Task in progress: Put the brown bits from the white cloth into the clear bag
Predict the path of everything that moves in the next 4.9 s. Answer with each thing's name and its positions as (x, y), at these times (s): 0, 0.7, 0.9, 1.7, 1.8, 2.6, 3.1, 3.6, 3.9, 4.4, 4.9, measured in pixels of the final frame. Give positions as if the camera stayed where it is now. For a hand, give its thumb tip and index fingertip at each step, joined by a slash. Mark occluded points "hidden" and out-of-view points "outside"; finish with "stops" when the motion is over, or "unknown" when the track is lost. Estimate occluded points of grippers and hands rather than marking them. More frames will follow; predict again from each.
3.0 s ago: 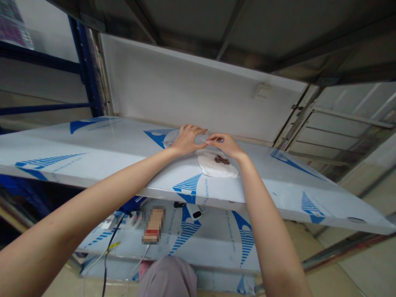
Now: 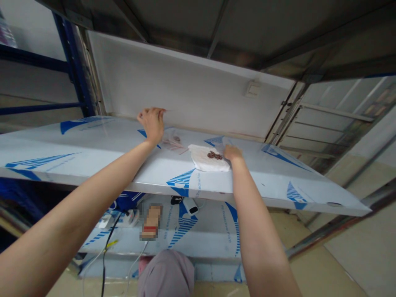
small clear zip bag: (226, 144) (205, 134) (201, 140) (195, 144) (195, 145) (196, 143) (197, 145) (197, 142) stops
small brown bit: hidden hidden hidden hidden hidden hidden hidden hidden hidden (209, 153) (202, 134)
left hand: (183, 125)/(182, 130) (195, 139)/(196, 136) (198, 141)/(199, 142) (196, 139)/(193, 145) (196, 139)/(193, 145) (197, 138)/(192, 144) (193, 141)/(190, 144) (200, 146)/(201, 132) (198, 144)/(199, 132) (199, 146)/(200, 135) (203, 146)/(202, 136)
right hand: (221, 150)/(222, 149) (212, 136)/(211, 137) (202, 140)/(201, 142) (195, 143)/(194, 146) (194, 144)/(193, 146) (196, 143)/(193, 147) (205, 144)/(202, 148) (203, 142)/(200, 146) (210, 148)/(207, 148) (213, 158)/(211, 159) (205, 135)/(204, 136)

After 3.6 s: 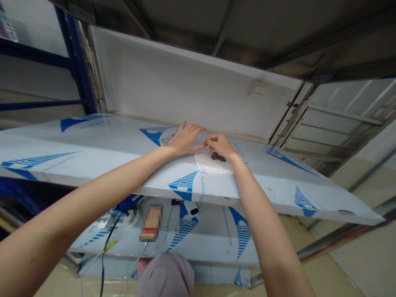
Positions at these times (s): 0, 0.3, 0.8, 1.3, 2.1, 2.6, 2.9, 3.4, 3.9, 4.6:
small brown bit: hidden hidden (212, 154) (206, 134) hidden hidden hidden hidden hidden hidden
small brown bit: hidden hidden hidden hidden hidden (212, 152) (208, 140) hidden hidden hidden
right hand: (206, 142)/(203, 146) (214, 149)/(210, 149) (216, 159)/(215, 160) (208, 135)/(207, 136) (209, 141)/(207, 141) (215, 153)/(215, 155) (211, 144)/(209, 144) (218, 150)/(219, 151) (214, 143)/(212, 143) (210, 154)/(212, 154)

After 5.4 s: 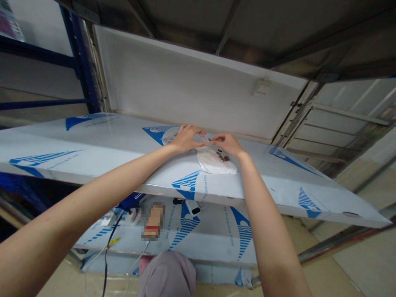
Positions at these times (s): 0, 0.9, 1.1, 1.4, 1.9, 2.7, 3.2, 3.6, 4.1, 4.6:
small clear zip bag: (200, 140) (201, 141) (200, 141) (201, 141) (200, 140) (203, 140) (202, 142) (202, 148) (202, 144) (183, 132)
left hand: (206, 143)/(206, 136) (207, 143)/(207, 136) (207, 143)/(206, 136) (207, 143)/(206, 136) (205, 137)/(204, 130) (202, 127)/(202, 130) (204, 129)/(202, 134) (206, 134)/(206, 137) (203, 130)/(201, 136) (183, 117)/(185, 117)
right hand: (212, 143)/(211, 144) (221, 150)/(220, 151) (219, 140)/(218, 140) (207, 133)/(206, 133) (205, 133)/(206, 136) (211, 131)/(217, 121) (208, 132)/(215, 124) (206, 137)/(213, 128) (209, 134)/(216, 125) (233, 150)/(232, 149)

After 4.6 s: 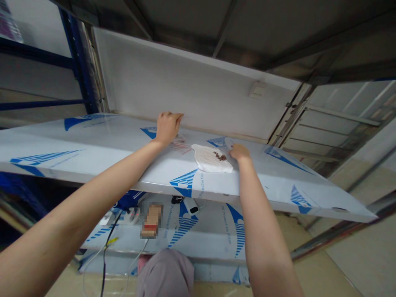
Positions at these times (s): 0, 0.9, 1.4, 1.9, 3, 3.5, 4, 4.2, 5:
small clear zip bag: (180, 132) (169, 136) stops
small clear zip bag: (230, 145) (199, 133) (199, 140) (198, 144) (200, 138) (199, 137) (200, 138) stops
left hand: (180, 117)/(182, 117) (201, 134)/(199, 139) (200, 133)/(199, 137) (201, 136)/(197, 141) (204, 144)/(204, 125) (203, 140)/(204, 127) (204, 143)/(206, 129) (204, 144)/(206, 130) (207, 143)/(209, 131)
right hand: (230, 150)/(228, 149) (203, 137)/(200, 137) (203, 138)/(201, 138) (199, 140)/(197, 141) (207, 140)/(204, 143) (217, 140)/(214, 139) (227, 162)/(224, 161) (226, 161)/(225, 160) (221, 157)/(217, 153)

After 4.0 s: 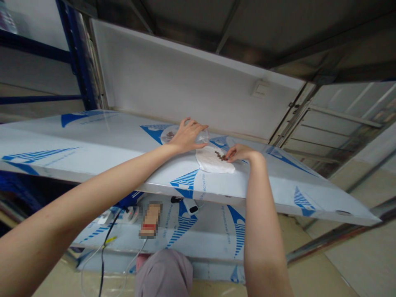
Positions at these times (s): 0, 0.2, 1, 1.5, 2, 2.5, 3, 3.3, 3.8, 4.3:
small brown bit: hidden hidden hidden (219, 155) (208, 134) hidden hidden hidden hidden hidden
small brown bit: hidden hidden hidden hidden hidden hidden hidden hidden (222, 156) (208, 134)
left hand: (206, 142)/(207, 127) (206, 143)/(207, 128) (209, 143)/(211, 130) (208, 143)/(210, 130) (209, 144)/(212, 132) (208, 143)/(210, 131) (209, 147)/(212, 133) stops
right hand: (228, 162)/(225, 160) (227, 161)/(227, 160) (223, 157)/(219, 153) (221, 156)/(221, 156) (210, 136)/(208, 135) (226, 159)/(224, 158) (212, 140)/(211, 140) (219, 138)/(217, 137) (225, 158)/(224, 158) (213, 137)/(211, 137)

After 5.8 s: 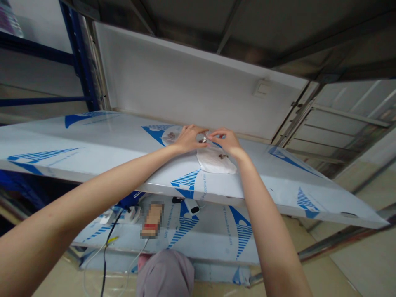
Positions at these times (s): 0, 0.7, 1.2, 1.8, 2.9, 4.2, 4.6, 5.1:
small clear zip bag: (202, 140) (201, 142) (203, 144) (202, 143) (180, 136) (181, 139) (172, 134) (172, 134)
small clear zip bag: hidden hidden hidden hidden (234, 146) (234, 144) (227, 134) (209, 138)
left hand: (208, 144)/(208, 131) (200, 128)/(201, 129) (202, 128)/(203, 130) (205, 130)/(204, 133) (181, 121)/(182, 128) (184, 130)/(186, 131) (200, 138)/(201, 137) (206, 140)/(204, 144)
right hand: (208, 137)/(207, 138) (212, 136)/(211, 134) (211, 135)/(220, 128) (210, 135)/(219, 128) (239, 154)/(237, 154) (233, 154)/(233, 148) (229, 132)/(230, 128) (214, 133)/(216, 126)

